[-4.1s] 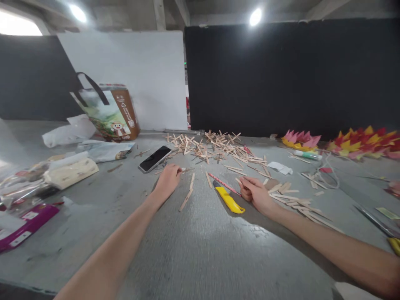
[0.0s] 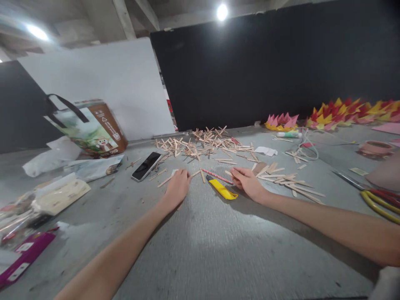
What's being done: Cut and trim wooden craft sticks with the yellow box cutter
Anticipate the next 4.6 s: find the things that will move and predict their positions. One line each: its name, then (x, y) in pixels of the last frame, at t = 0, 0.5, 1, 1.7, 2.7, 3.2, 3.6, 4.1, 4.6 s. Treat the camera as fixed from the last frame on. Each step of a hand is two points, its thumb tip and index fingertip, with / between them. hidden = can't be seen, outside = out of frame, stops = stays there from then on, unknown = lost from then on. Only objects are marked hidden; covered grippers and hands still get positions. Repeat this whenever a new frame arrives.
wooden craft stick: (195, 173) (193, 175) (192, 173) (192, 175) (198, 181) stops
left hand: (190, 178)/(190, 180) (190, 177)/(192, 179) (191, 177)/(194, 177) (194, 177)/(195, 167) (205, 186)/(204, 172) stops
right hand: (228, 169)/(234, 180) (226, 171)/(234, 181) (226, 170)/(232, 181) (224, 172)/(232, 182) (226, 174)/(225, 176) (226, 175)/(220, 174) (226, 175)/(220, 172) (223, 177)/(218, 174) (222, 181)/(217, 179)

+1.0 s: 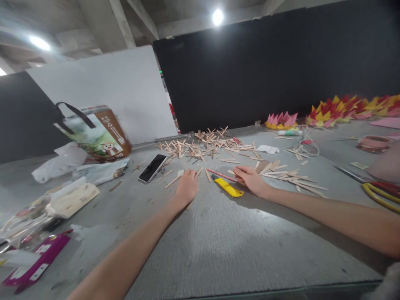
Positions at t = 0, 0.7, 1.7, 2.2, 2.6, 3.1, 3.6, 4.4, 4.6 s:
yellow box cutter: (226, 187) (226, 187) (226, 187) (226, 187) (226, 187) (226, 187) (226, 187) (231, 180) (229, 174)
wooden craft stick: (199, 172) (199, 173) (206, 178) stops
left hand: (196, 176)/(199, 176) (200, 177)/(200, 166) (211, 184)/(210, 171) stops
right hand: (231, 168)/(238, 178) (230, 170)/(237, 180) (230, 173)/(230, 175) (230, 173)/(225, 172) (231, 173)/(224, 171) (228, 175)/(223, 173) (227, 179)/(222, 177) (230, 185)/(220, 181) (234, 174)/(227, 172)

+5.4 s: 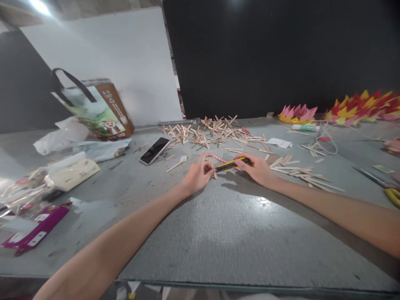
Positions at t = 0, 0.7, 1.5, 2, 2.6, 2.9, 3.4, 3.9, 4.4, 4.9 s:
left hand: (214, 170)/(213, 158) (212, 170)/(211, 155) (212, 170)/(211, 155) (212, 170)/(211, 155) (212, 170)/(210, 156) (212, 169)/(210, 156) (212, 170)/(211, 155) (212, 169)/(211, 155) (211, 167)/(208, 155) (212, 165)/(205, 155)
right hand: (235, 161)/(234, 163) (236, 167)/(232, 163) (235, 170)/(228, 164) (235, 171)/(226, 165) (233, 174)/(223, 169) (235, 166)/(225, 165) (236, 165)/(228, 164) (234, 171)/(225, 163) (235, 165)/(226, 164) (235, 164)/(226, 163)

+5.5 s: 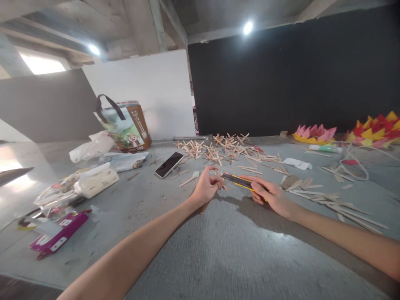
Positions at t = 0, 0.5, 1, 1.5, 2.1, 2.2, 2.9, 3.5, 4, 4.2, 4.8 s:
yellow box cutter: (242, 182) (245, 179) (245, 178) (247, 179) (249, 184) (245, 185) (239, 183) (240, 183) (249, 173) (244, 175) (240, 184)
wooden craft stick: (221, 176) (222, 170) (217, 168) (218, 168) (220, 171) stops
left hand: (229, 182)/(219, 172) (229, 184)/(225, 173) (221, 172)/(217, 179) (222, 172)/(220, 176) (223, 174)/(220, 175) (222, 175)/(220, 175) (221, 176)/(220, 173) stops
right hand: (252, 182)/(240, 179) (253, 179)/(242, 174) (253, 179)/(243, 173) (252, 180)/(243, 173) (250, 189)/(240, 178) (250, 190)/(238, 178) (246, 192)/(235, 176) (248, 190)/(237, 175) (254, 179)/(248, 168) (251, 182)/(243, 170) (244, 188)/(237, 181)

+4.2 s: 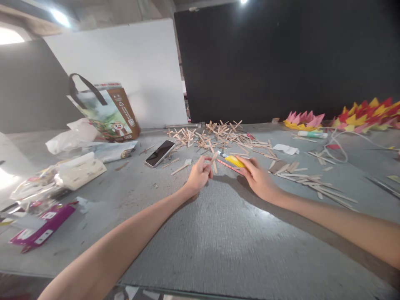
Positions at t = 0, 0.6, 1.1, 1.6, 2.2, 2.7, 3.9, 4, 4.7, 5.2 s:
yellow box cutter: (235, 162) (231, 170) (231, 171) (233, 166) (237, 168) (235, 170) (233, 174) (232, 174) (231, 173) (239, 167)
right hand: (241, 168)/(235, 157) (235, 174)/(228, 168) (235, 175)/(227, 169) (237, 171)/(231, 164) (239, 176)/(232, 161) (239, 179)/(228, 164) (234, 178)/(225, 165) (236, 176)/(226, 165) (236, 174)/(225, 166) (244, 166)/(233, 160)

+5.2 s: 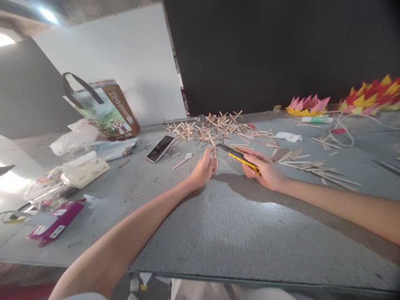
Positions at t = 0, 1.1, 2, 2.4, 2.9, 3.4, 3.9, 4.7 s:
yellow box cutter: (239, 157) (234, 164) (235, 164) (235, 164) (236, 164) (236, 160) stops
left hand: (216, 158)/(218, 153) (213, 155)/(216, 151) (216, 156)/(214, 156) stops
right hand: (244, 155)/(232, 150) (236, 163)/(228, 161) (237, 162)/(233, 168) (237, 161)/(232, 165) (237, 161)/(232, 166) (237, 162)/(234, 165) (235, 165)/(231, 160) (235, 166)/(232, 160)

